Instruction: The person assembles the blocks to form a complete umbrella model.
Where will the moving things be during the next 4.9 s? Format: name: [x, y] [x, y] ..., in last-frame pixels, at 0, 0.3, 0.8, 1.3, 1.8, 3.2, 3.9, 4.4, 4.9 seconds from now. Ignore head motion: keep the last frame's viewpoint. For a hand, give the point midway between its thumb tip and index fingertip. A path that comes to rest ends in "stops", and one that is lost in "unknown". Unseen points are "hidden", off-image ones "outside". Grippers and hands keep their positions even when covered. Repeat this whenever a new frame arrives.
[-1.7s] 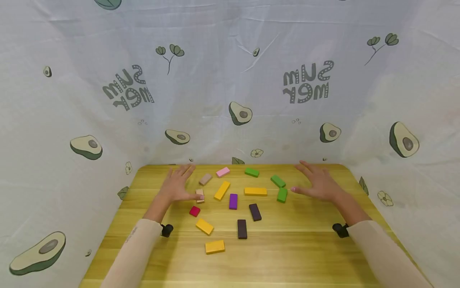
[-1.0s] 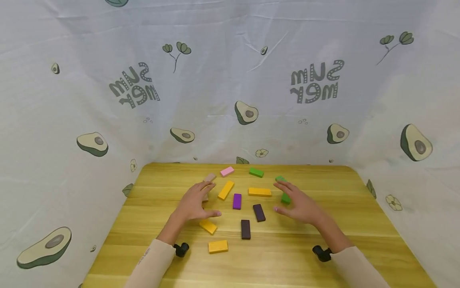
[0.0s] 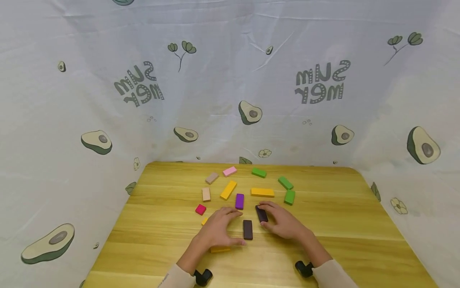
dark brown block: [248, 230] [248, 230] [248, 230] [249, 237] [249, 243] stops
dark brown block: [262, 214] [262, 214] [262, 214] [262, 214] [262, 214] [261, 215] [254, 218] [251, 222] [250, 223]
left hand: [253, 228] [256, 232] [258, 232] [259, 241] [261, 247] [259, 243] stops
right hand: [267, 216] [268, 216] [268, 216] [268, 216] [268, 216] [268, 217] [261, 220] [259, 223] [257, 225]

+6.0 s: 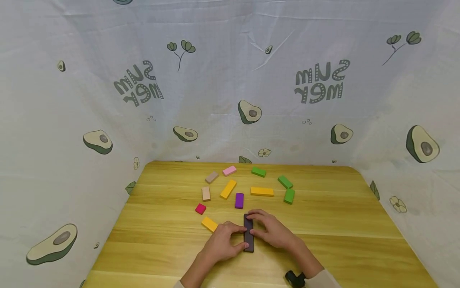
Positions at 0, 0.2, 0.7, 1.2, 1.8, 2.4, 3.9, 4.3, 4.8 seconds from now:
purple block: [239, 201] [239, 201] [239, 201] [239, 201] [239, 201] [239, 201] [242, 203] [246, 206] [247, 207]
left hand: [257, 239] [257, 239] [257, 240] [257, 240] [257, 241] [250, 214] [251, 205] [255, 206] [256, 206]

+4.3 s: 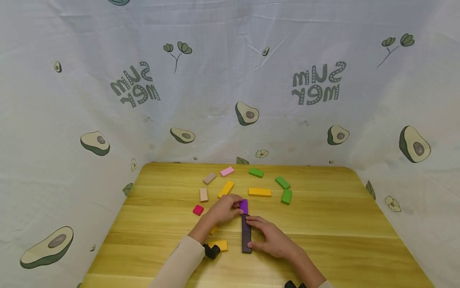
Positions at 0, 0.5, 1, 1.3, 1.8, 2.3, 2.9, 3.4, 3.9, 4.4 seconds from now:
right hand: [254, 234] [254, 234] [253, 233] [254, 233] [254, 233] [253, 233] [259, 220] [266, 198] [267, 193] [266, 193]

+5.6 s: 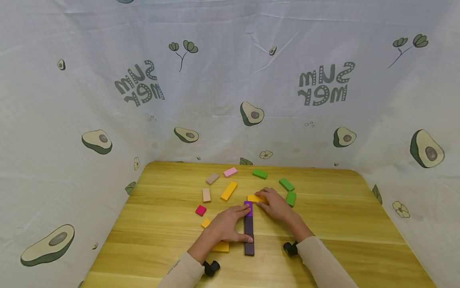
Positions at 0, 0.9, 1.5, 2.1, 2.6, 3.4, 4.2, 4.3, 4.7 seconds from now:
right hand: [264, 200] [265, 201] [265, 201] [264, 208] [259, 217] stops

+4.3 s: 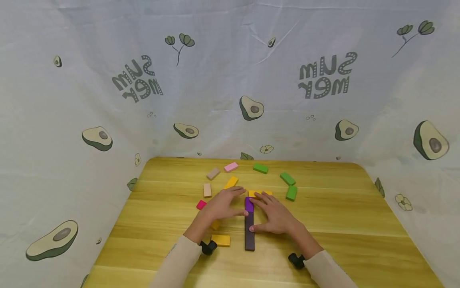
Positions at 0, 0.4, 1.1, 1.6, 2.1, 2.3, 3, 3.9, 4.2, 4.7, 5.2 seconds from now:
long yellow block: [231, 183] [231, 185] [230, 183] [231, 184] [237, 191] stops
left hand: [255, 203] [242, 185] [240, 184] [242, 185] [247, 191] [248, 192] [250, 194] [250, 195] [252, 195] [256, 209] [260, 216]

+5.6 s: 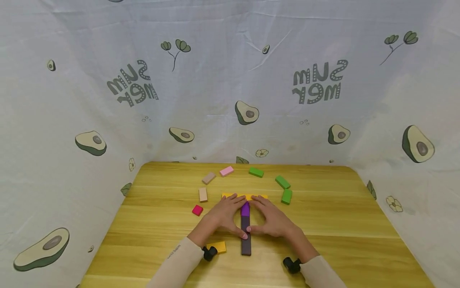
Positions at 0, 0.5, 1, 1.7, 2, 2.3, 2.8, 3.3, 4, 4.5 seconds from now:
green block: [287, 197] [287, 197] [287, 197] [283, 195] [277, 194] [274, 194] stops
right hand: [257, 215] [286, 197] [295, 198] [292, 197] [286, 196] [283, 197] [280, 198] unknown

